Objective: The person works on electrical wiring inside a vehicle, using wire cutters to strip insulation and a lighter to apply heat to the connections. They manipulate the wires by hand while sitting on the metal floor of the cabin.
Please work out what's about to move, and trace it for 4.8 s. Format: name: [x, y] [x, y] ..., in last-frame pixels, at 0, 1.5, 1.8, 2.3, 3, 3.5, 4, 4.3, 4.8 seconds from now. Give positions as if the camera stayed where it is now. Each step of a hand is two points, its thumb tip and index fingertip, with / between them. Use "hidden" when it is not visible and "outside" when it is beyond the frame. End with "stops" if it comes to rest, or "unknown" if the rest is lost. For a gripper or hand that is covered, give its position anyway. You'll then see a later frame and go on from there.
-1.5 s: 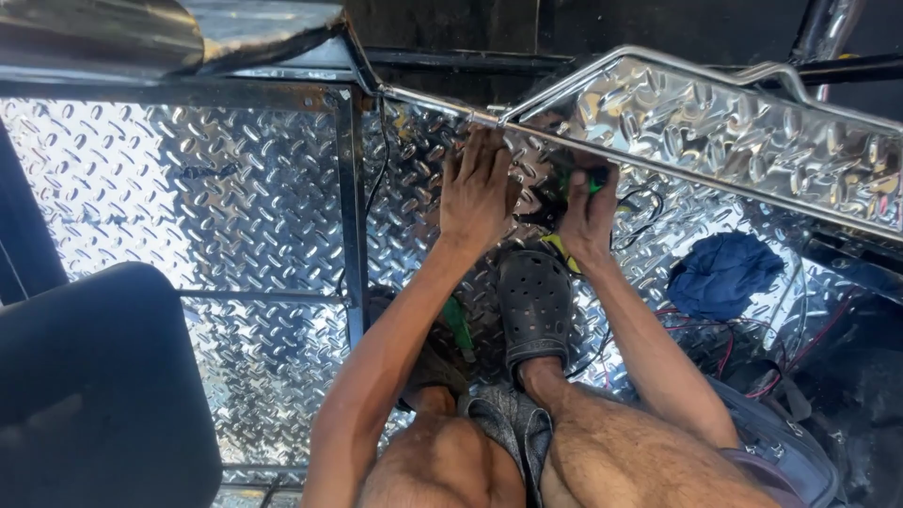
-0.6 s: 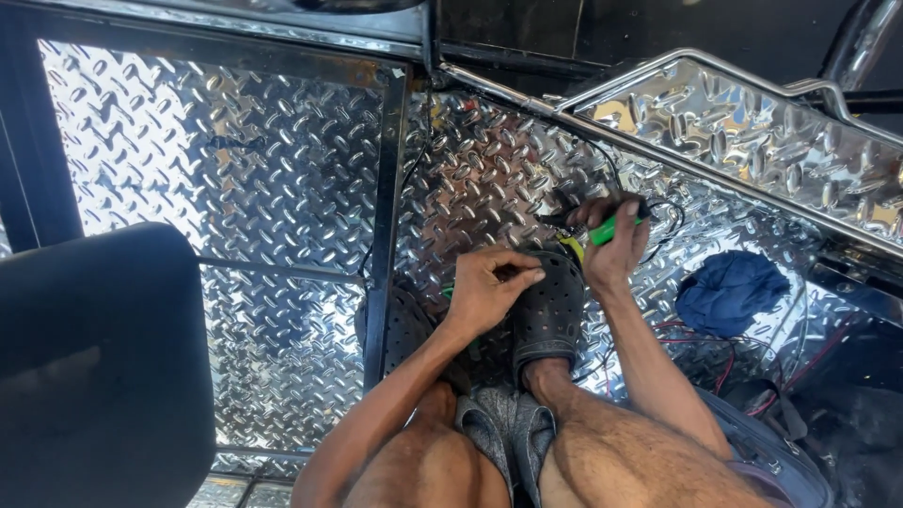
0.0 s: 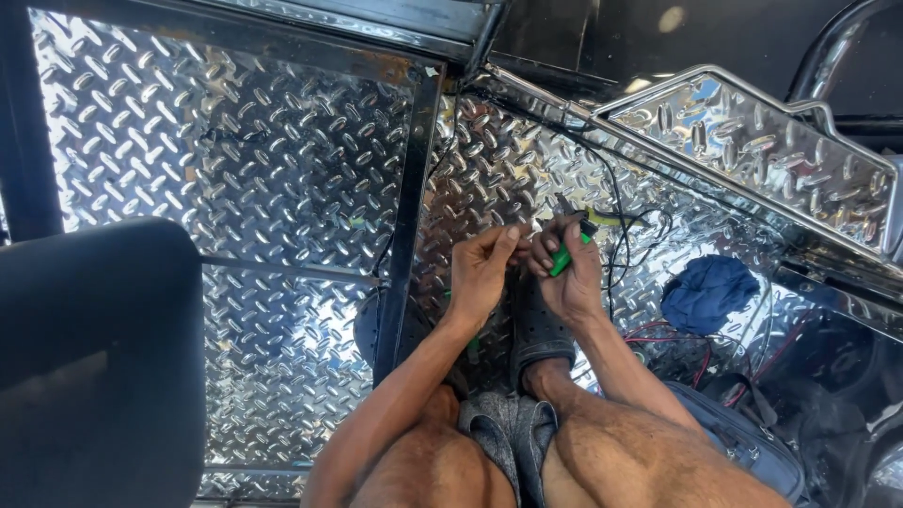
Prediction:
green lighter: [567, 251] [588, 251] [607, 245] [584, 261] [567, 271] [633, 257] [645, 246] [643, 243] [614, 227]
yellow-handled wire cutters: [595, 220] [595, 220] [595, 220] [595, 220] [545, 296] [522, 291] stops
thin black wire: [622, 219] [542, 224] [566, 212] [532, 208] [485, 245] [551, 244] [568, 240] [580, 241] [580, 241]
short translucent glue stick: [526, 240] hidden hidden [514, 218] [501, 224] [540, 227] [577, 220] [590, 223] [580, 201]
left hand: [512, 231]/[525, 226] [527, 243]/[515, 234] [524, 243]/[513, 236] [528, 240]/[520, 227] [503, 233]/[502, 221] [536, 241]/[531, 232] [559, 235]/[561, 229] [579, 236]/[570, 224] [574, 207]/[570, 199]
right hand: [574, 222]/[554, 230] [568, 246]/[557, 235] [599, 237]/[587, 217] [575, 235]/[556, 204] [565, 282]/[559, 246] [624, 243]/[612, 227] [639, 232]/[624, 215] [624, 237]/[623, 221] [596, 222]/[610, 208]

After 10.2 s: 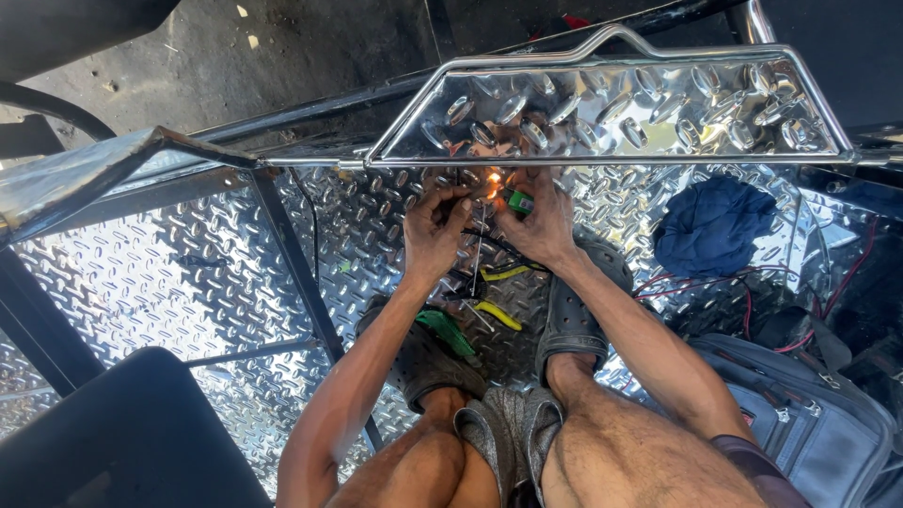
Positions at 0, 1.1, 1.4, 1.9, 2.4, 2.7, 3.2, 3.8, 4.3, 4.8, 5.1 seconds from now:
green lighter: [519, 202] [519, 201] [519, 201] [519, 202] [519, 202] [519, 202] [520, 204] [516, 215] [539, 183] [539, 172] [536, 170]
short translucent glue stick: [480, 193] [480, 193] [480, 193] [479, 192] [480, 192] [479, 191] [477, 191] [482, 194] [505, 175] hidden hidden
right hand: [493, 205]/[515, 181] [494, 205]/[517, 180] [495, 205]/[516, 184] [493, 205]/[517, 184] [495, 206]/[518, 182] [493, 203]/[515, 181] [492, 200]/[524, 182] [477, 203]/[479, 205] [496, 180]/[510, 182] [509, 166]/[519, 188] [505, 162]/[514, 184]

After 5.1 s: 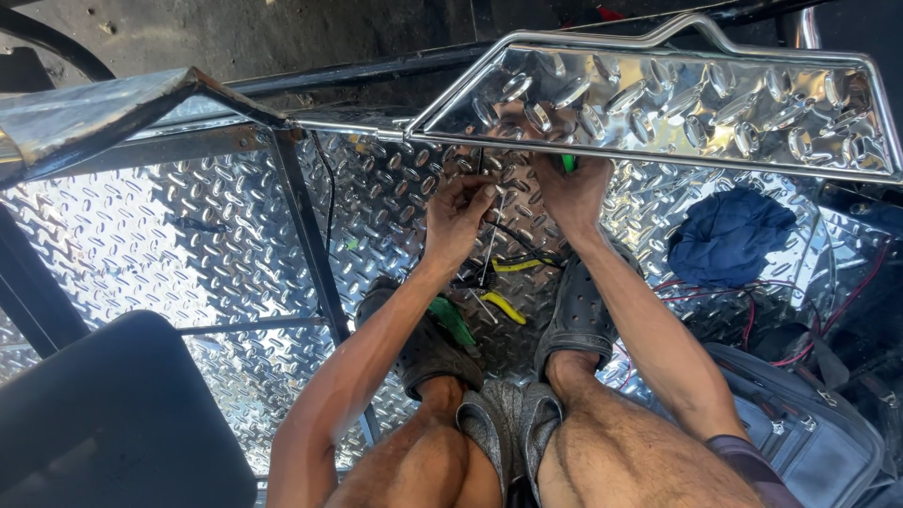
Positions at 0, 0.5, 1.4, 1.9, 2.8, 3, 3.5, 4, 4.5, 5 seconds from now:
green lighter: [569, 162] [548, 163] [576, 170] [576, 170] [582, 167] [582, 166] [616, 167] [647, 196] [636, 196] [610, 194]
thin black wire: [506, 231] [506, 231] [528, 222] [544, 216] [544, 206] [543, 207] [545, 204] [545, 205] [542, 204] [535, 203]
short translucent glue stick: hidden hidden hidden hidden hidden hidden hidden [603, 176] [599, 175] [576, 178]
left hand: [489, 187]/[493, 180] [487, 188]/[493, 181] [514, 158]/[510, 152] [549, 174]/[538, 141] [522, 159]/[530, 150] [518, 164]/[522, 159] [522, 176]/[532, 144] [523, 196]/[528, 137] [518, 187]/[526, 139] [502, 189]/[521, 143]
right hand: [538, 151]/[544, 174] [521, 150]/[536, 166] [543, 155]/[558, 166] [550, 145]/[564, 160] [550, 151]/[559, 166] [545, 144]/[555, 166] [582, 156]/[584, 173] [609, 193]/[620, 185] [603, 192]/[613, 183] [579, 192]/[587, 171]

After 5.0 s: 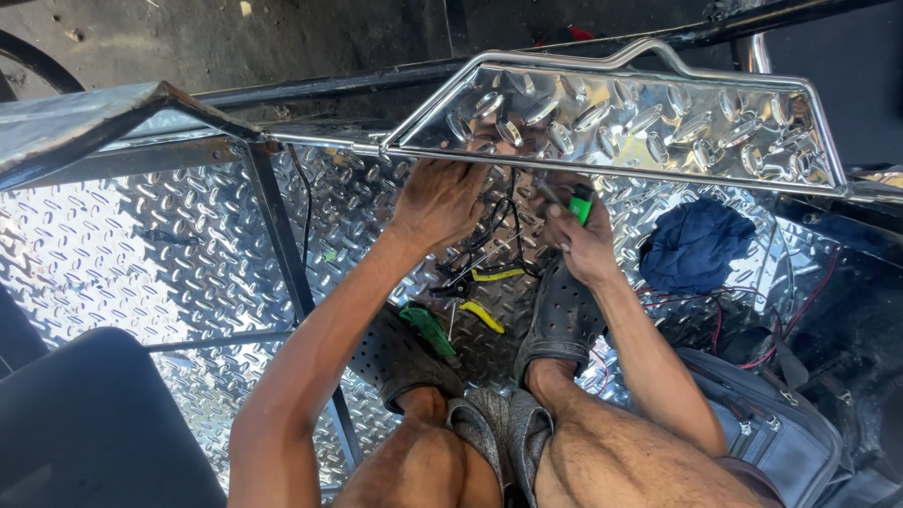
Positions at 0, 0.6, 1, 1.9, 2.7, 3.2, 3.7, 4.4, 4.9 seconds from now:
green lighter: [580, 206] [528, 185] [522, 181] [531, 185] [534, 179] [532, 180] [541, 188] [581, 204] [578, 200]
short translucent glue stick: [547, 190] hidden hidden hidden hidden hidden hidden [559, 176] [552, 170]
left hand: [476, 202]/[494, 157] [463, 195]/[491, 150] [469, 203]/[496, 153] [509, 146]/[497, 161] [445, 169]/[452, 169] [471, 185]/[461, 184] [480, 190]/[479, 169] [494, 184]/[540, 167] [507, 217]/[537, 197]
right hand: [551, 204]/[558, 184] [502, 182]/[521, 180] [506, 182]/[525, 185] [508, 171]/[523, 173] [500, 173]/[526, 176] [501, 176]/[525, 178] [517, 178]/[536, 170] [562, 194]/[581, 177] [562, 187]/[579, 174]

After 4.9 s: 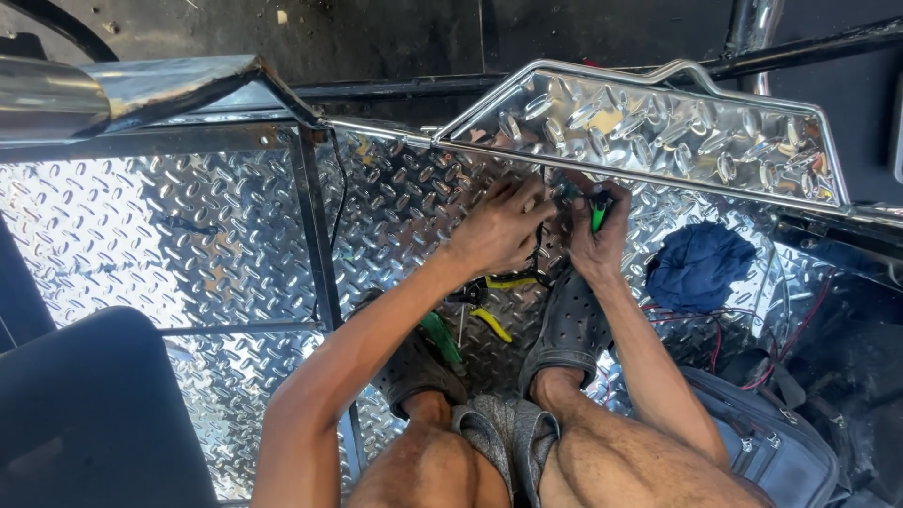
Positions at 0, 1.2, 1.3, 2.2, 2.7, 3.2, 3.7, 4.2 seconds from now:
green lighter: [598, 213] [598, 211] [597, 212] [556, 219] [562, 208] [551, 198] stops
thin black wire: [540, 226] [544, 245] [541, 247] [525, 250] stops
short translucent glue stick: [576, 183] hidden hidden [530, 205] [506, 180] [507, 179] [510, 178] [496, 173]
left hand: [533, 223]/[563, 205] [524, 218]/[577, 187] [528, 204]/[573, 180] [537, 215]/[532, 191] [494, 190]/[498, 177] [502, 195]/[503, 180] [498, 191]/[504, 175] [482, 184]/[488, 168]
right hand: [584, 200]/[601, 188] [581, 195]/[597, 183] [582, 197]/[599, 184] [523, 219]/[538, 204] [531, 205]/[543, 197] [530, 200]/[537, 190] [532, 200]/[541, 191] [525, 204]/[533, 193]

